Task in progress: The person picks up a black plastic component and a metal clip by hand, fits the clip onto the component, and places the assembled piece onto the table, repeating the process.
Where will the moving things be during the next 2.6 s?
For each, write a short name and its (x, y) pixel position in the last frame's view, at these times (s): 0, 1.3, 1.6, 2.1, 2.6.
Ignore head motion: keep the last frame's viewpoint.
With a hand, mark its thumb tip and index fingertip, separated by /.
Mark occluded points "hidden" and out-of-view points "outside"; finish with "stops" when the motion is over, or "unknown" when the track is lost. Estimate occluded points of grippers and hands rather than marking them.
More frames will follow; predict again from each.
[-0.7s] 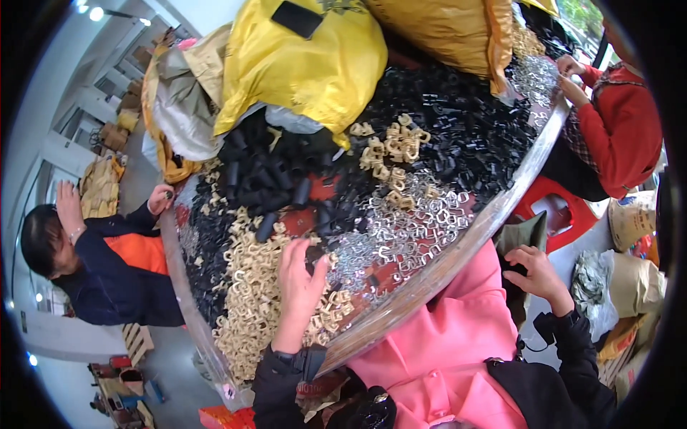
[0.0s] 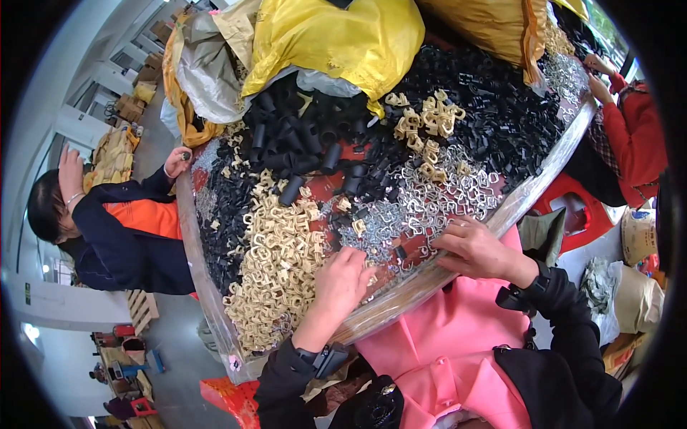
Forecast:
beige plastic clamp piece: hidden (432, 174) (423, 176) (428, 181) (493, 179)
silver metal clip: hidden hidden hidden (482, 195) (495, 185)
left hand: (368, 265)/(358, 253) (425, 188)/(422, 171) (419, 176)/(415, 167) (424, 183)/(426, 181) (488, 177)/(489, 179)
right hand: (444, 263)/(440, 247) (485, 187)/(487, 167) (486, 202)/(488, 186) (484, 203)/(484, 187) (500, 189)/(499, 180)

